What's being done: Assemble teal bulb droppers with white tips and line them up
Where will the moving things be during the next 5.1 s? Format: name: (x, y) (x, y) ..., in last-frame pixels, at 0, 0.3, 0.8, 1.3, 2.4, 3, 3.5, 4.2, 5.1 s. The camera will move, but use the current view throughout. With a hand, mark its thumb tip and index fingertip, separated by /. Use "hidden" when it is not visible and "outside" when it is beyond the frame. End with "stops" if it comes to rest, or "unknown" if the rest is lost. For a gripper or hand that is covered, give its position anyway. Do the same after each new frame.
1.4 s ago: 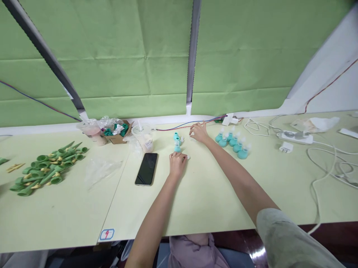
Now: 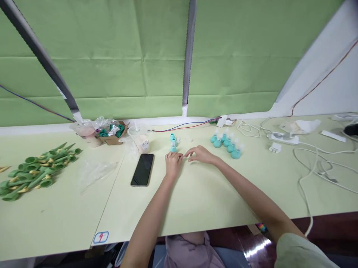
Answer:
teal bulb bottle: (173, 149) (173, 149) (173, 149) (174, 151) (187, 161) (188, 161) (187, 160) (178, 155) (187, 160)
white dropper tip: (184, 156) (187, 155) (186, 146) (181, 142) (192, 158) (193, 158) hidden hidden hidden
left hand: (183, 157)/(184, 157) (185, 157)/(185, 158) (175, 153)/(169, 146) (175, 156)/(171, 147) (187, 161)/(189, 157) (188, 162)/(189, 158) (186, 161)/(188, 157) (180, 155)/(179, 151) (186, 162)/(187, 158)
right hand: (188, 161)/(185, 158) (185, 158)/(186, 156) (184, 147)/(184, 146) (181, 143)/(181, 141) (194, 157)/(193, 158) (194, 157)/(193, 160) (207, 146)/(205, 148) (183, 142)/(183, 144) (191, 159)/(188, 156)

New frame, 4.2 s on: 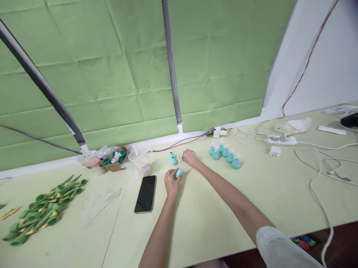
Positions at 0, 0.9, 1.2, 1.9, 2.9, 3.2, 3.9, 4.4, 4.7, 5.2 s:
teal bulb bottle: (178, 173) (187, 178) (187, 176) (178, 176) (187, 181) (187, 179) (187, 180) (187, 179) stops
small white cap: hidden (192, 173) (191, 173) (198, 163) (196, 172) (199, 166) (193, 158) stops
left hand: (180, 173)/(179, 169) (188, 179)/(187, 175) (188, 177)/(187, 176) (181, 174)/(178, 178) (188, 181)/(188, 177) (188, 182)/(188, 177) (187, 183)/(188, 177) (188, 182)/(188, 177) (188, 181)/(188, 176) (188, 180)/(186, 175)
right hand: (183, 159)/(183, 160) (191, 176)/(188, 173) (191, 174)/(189, 173) (199, 165)/(196, 163) (197, 174)/(194, 171) (200, 169)/(198, 165) (192, 160)/(191, 154) (193, 161)/(192, 155) (194, 161)/(193, 155) (194, 149)/(194, 149)

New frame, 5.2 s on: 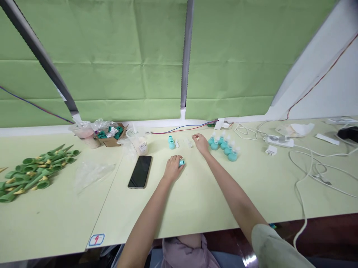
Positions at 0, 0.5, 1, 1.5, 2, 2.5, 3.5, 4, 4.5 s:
teal bulb bottle: (182, 162) (182, 163) (181, 163) (175, 159) (173, 148) (173, 151) stops
teal bulb bottle with white tip: (214, 145) (214, 145) (214, 145) (214, 145) (214, 145) (214, 145) (214, 145) (202, 146) (201, 148)
left hand: (183, 165)/(183, 159) (182, 165)/(182, 162) (182, 165)/(182, 161) (178, 160)/(174, 153) (171, 155)/(165, 149) (172, 157)/(168, 150) (172, 156)/(169, 149) (173, 157)/(172, 151) (177, 157)/(176, 151)
right hand: (194, 136)/(194, 136) (187, 141)/(190, 137) (188, 137)/(190, 137) (178, 161)/(178, 158) (175, 145)/(174, 145) (174, 149)/(174, 148) (218, 139)/(221, 137) (205, 144)/(204, 141) (203, 149)/(201, 147)

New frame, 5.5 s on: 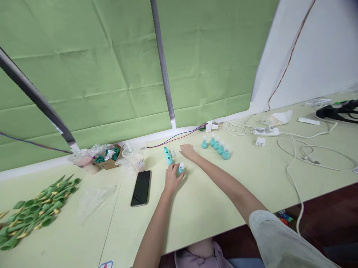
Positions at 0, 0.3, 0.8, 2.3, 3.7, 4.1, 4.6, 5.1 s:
teal bulb bottle with white tip: (181, 168) (182, 169) (181, 169) (156, 170) (160, 171) stops
white nozzle tip: hidden (184, 149) (184, 149) (193, 166) (187, 170) stops
left hand: (183, 172)/(181, 165) (183, 172)/(181, 166) (183, 173)/(182, 167) (158, 167)/(157, 168) (186, 173)/(185, 169) stops
right hand: (180, 151)/(182, 149) (185, 151)/(184, 149) (185, 151)/(185, 150) (192, 168)/(192, 166) (188, 171)/(187, 168) (187, 171)/(185, 170) stops

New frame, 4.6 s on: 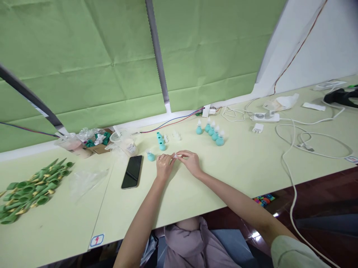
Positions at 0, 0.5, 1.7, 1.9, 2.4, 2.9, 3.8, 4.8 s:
left hand: (175, 158)/(175, 155) (175, 159)/(175, 155) (172, 158)/(172, 157) (172, 159)/(171, 159) (172, 159)/(172, 160) (171, 159)/(171, 160) (170, 157)/(170, 157) (146, 154)/(136, 153)
right hand: (177, 157)/(176, 156) (177, 157)/(176, 158) (179, 149)/(178, 149) (174, 140)/(170, 137) (171, 137)/(170, 138) (170, 136)/(170, 137) (167, 135)/(166, 135) (167, 143)/(167, 142)

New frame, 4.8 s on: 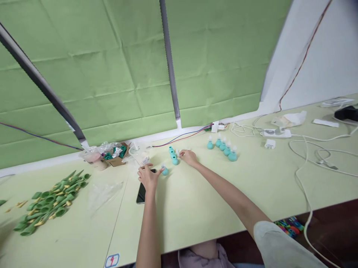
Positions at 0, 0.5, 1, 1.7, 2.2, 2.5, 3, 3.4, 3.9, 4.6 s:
teal bulb bottle with white tip: (164, 171) (171, 164) (185, 176) (188, 178) (190, 178) (190, 178) (191, 177) (192, 177) (193, 179) (188, 176)
small translucent cap: (180, 155) (187, 159) (190, 168) (193, 169) (195, 170) (195, 169) (195, 169) (195, 165) hidden hidden
left hand: (161, 167)/(152, 165) (169, 164)/(170, 162) (187, 170)/(192, 174) (189, 170)/(194, 175) stops
right hand: (180, 156)/(180, 155) (188, 160)/(186, 158) (191, 167)/(189, 168) (191, 168)/(192, 170) (197, 157)/(197, 160) (194, 169)/(195, 168) (196, 168)/(196, 171) (195, 162)/(196, 165) (201, 154)/(202, 156) (204, 168)/(203, 167)

